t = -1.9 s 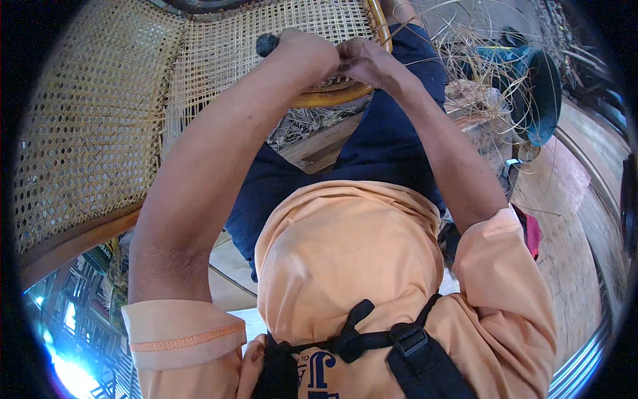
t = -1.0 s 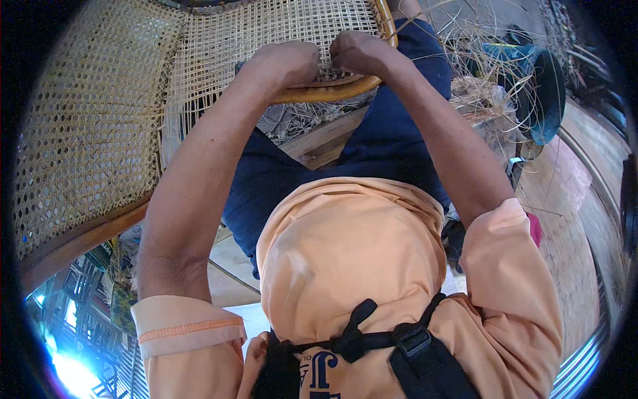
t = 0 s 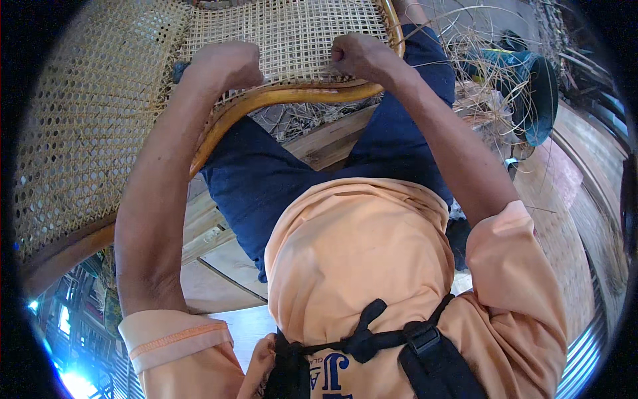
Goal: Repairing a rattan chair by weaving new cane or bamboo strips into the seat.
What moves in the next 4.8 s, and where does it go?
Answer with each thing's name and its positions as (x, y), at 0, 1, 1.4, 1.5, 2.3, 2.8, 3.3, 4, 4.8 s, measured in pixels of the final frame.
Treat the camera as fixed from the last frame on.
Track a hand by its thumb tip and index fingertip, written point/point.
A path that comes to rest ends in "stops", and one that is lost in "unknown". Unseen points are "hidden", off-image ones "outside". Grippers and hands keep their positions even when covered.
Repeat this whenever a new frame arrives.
small knife with dark wrapped handle: (182, 72) (287, 31) (269, 34) (244, 54) (254, 66) (236, 40) (316, 61) (319, 66) (286, 39)
thin cane strip: (297, 80) (329, 71) (342, 68) (330, 73) (334, 70) (323, 64) (325, 65) (332, 64) (310, 52)
left hand: (252, 72)/(240, 68) (321, 66)/(320, 64) (313, 70)/(311, 68) (307, 76)/(305, 77) (314, 70)/(312, 68) (298, 65)/(290, 58) (306, 74)/(298, 71) (307, 75)/(298, 73) (296, 55)/(274, 61)
right hand: (336, 60)/(336, 52) (342, 62)/(340, 58) (334, 67)/(340, 65) (338, 67)/(343, 66) (340, 66)/(344, 61) (338, 65)/(338, 58) (341, 70)/(340, 67) (341, 69)/(334, 55) (314, 59)/(314, 56)

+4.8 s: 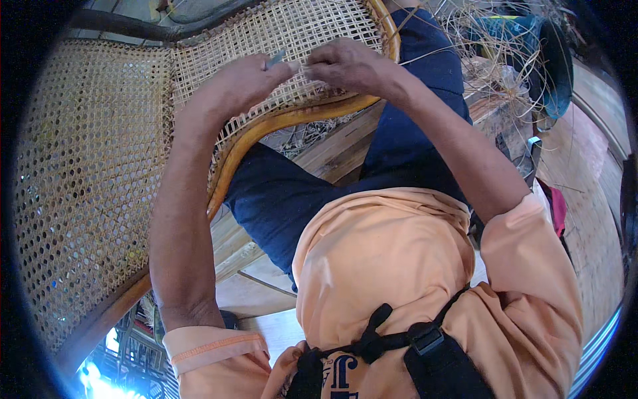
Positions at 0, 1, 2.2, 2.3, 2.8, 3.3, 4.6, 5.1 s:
small knife with dark wrapped handle: (273, 62) (230, 78) (306, 92) (309, 92) (236, 107) (240, 101) (174, 112) (225, 97)
thin cane strip: (301, 69) (313, 63) (315, 90) (319, 89) (326, 87) (328, 85) (286, 80) (315, 87)
left hand: (287, 76)/(268, 87) (294, 82)/(288, 81) (298, 96)/(287, 97) (300, 90)/(288, 90) (293, 88)/(293, 87) (297, 91)/(298, 85) (270, 82)/(249, 86) (290, 89)/(285, 86)
right hand: (307, 75)/(308, 70) (311, 61)/(311, 64) (324, 78)/(323, 73) (329, 79)/(330, 75) (336, 77)/(337, 73) (342, 78)/(340, 75) (301, 80)/(302, 77) (322, 71)/(320, 69)

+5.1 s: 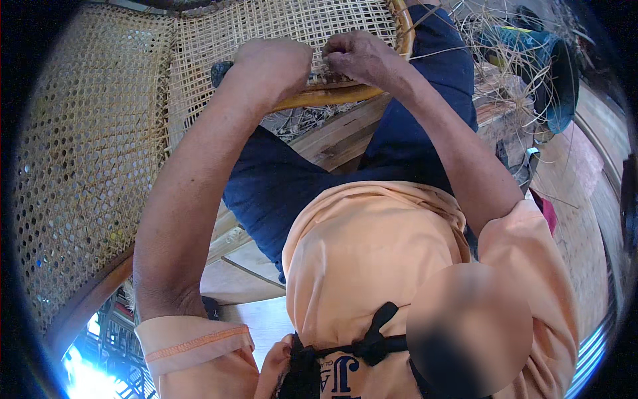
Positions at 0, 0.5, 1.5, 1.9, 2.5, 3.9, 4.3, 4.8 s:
small knife with dark wrapped handle: (223, 74) (262, 37) (233, 90) (237, 104) (315, 77) (210, 64) (173, 103) (298, 81)
thin cane strip: (319, 72) (322, 74) (327, 78) (331, 78) (323, 74) (315, 75) (293, 83) (310, 74)
left hand: (293, 70)/(287, 67) (308, 74)/(306, 65) (296, 77)/(297, 74) (299, 81)/(299, 78) (292, 77)/(292, 85) (284, 76)/(277, 80) (250, 89)/(236, 88) (287, 81)/(273, 80)
right hand: (328, 56)/(326, 54) (325, 60)/(321, 52) (335, 69)/(338, 66) (339, 67)/(340, 63) (328, 65)/(331, 65) (332, 66)/(328, 57) (325, 59)/(326, 52) (317, 60)/(319, 60)

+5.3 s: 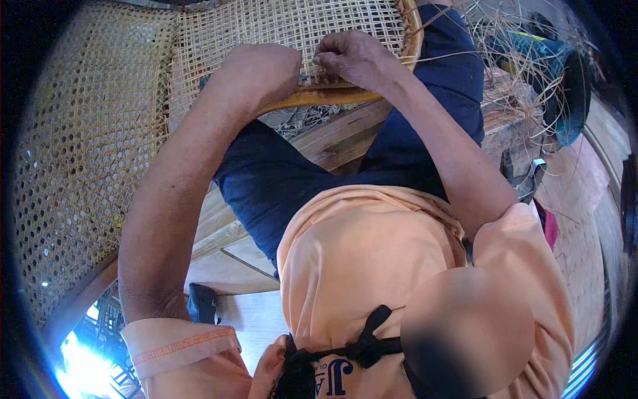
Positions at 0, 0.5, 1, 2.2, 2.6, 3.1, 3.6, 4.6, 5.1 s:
small knife with dark wrapped handle: (204, 84) (249, 48) (303, 74) hidden (219, 102) (194, 66) (180, 126) (265, 74) (274, 65)
thin cane strip: (311, 66) (312, 66) (312, 67) (315, 78) (312, 78) (304, 78) (296, 83) (294, 82) (300, 80)
left hand: (288, 75)/(279, 73) (303, 73)/(294, 65) (286, 79)/(278, 80) (297, 80)/(289, 84) (288, 79)/(287, 77) (280, 77)/(257, 82) (255, 92)/(238, 100) (272, 85)/(259, 85) (276, 77)/(265, 77)
right hand: (318, 55)/(319, 54) (316, 59)/(311, 51) (318, 54)/(322, 56) (327, 66)/(327, 63) (325, 68)/(329, 64) (325, 64)/(332, 62) (335, 50)/(330, 46) (324, 81)/(319, 72) (334, 70)/(329, 60)

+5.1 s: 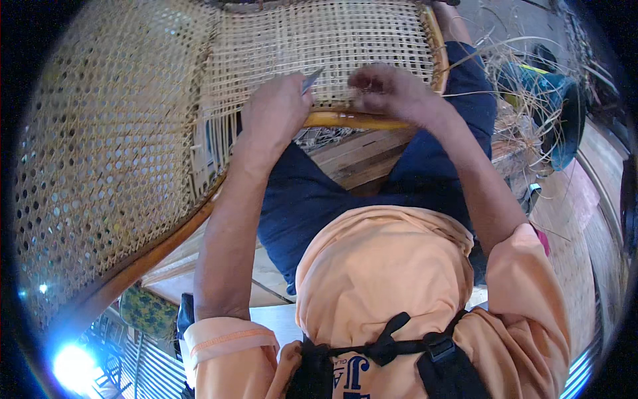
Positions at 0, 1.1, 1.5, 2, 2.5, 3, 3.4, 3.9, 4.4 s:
small knife with dark wrapped handle: (308, 83) (388, 89) (386, 86) (319, 102) (321, 102) (384, 54) (424, 106) (412, 122) (415, 121)
thin cane strip: (334, 102) (396, 95) (392, 99) (407, 90) (407, 93) (414, 102) stops
left hand: (310, 95)/(297, 93) (372, 96)/(376, 95) (373, 93)/(373, 92) (390, 92)/(389, 91) (386, 97)/(390, 95) outside/(413, 23) (359, 83)/(366, 83) (361, 102)/(369, 98) (363, 95)/(368, 97)
right hand: (366, 96)/(360, 85) (414, 103)/(405, 93) (412, 104)/(399, 92) (426, 96)/(416, 84) (425, 100)/(414, 86) (423, 63)/(410, 49) (429, 125)/(424, 98) (423, 139)/(417, 118) (424, 134)/(419, 116)

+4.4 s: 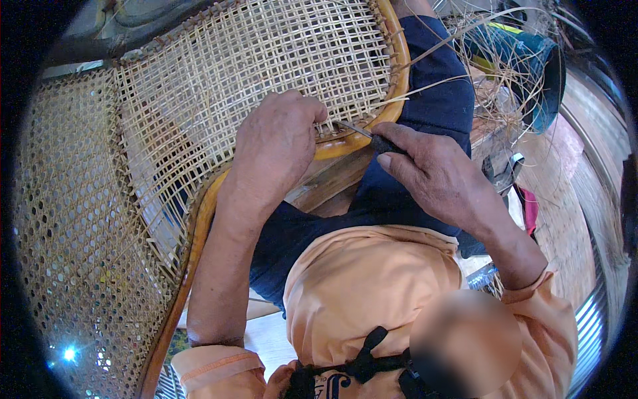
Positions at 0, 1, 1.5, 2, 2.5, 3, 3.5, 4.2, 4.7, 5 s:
small knife with dark wrapped handle: (377, 142) (348, 138) (336, 149) (385, 146) (392, 144) (379, 142) (400, 149) (419, 146) (411, 140) (405, 148)
left hand: (307, 119)/(315, 116) (272, 141)/(281, 128) (275, 140)/(286, 130) (309, 132)/(320, 118) (320, 129)/(332, 117) (321, 118)/(333, 114) (327, 124)/(342, 115) (337, 121)/(354, 111) (342, 129)/(354, 116) (316, 166)/(328, 140)
right hand: (390, 160)/(380, 131) (365, 154)/(353, 129) (360, 170)/(350, 146) (404, 170)/(393, 135) (407, 165)/(400, 139) (396, 167)/(386, 141) (410, 169)/(404, 138) (432, 168)/(422, 136) (423, 160)/(416, 133) (419, 171)/(409, 137)

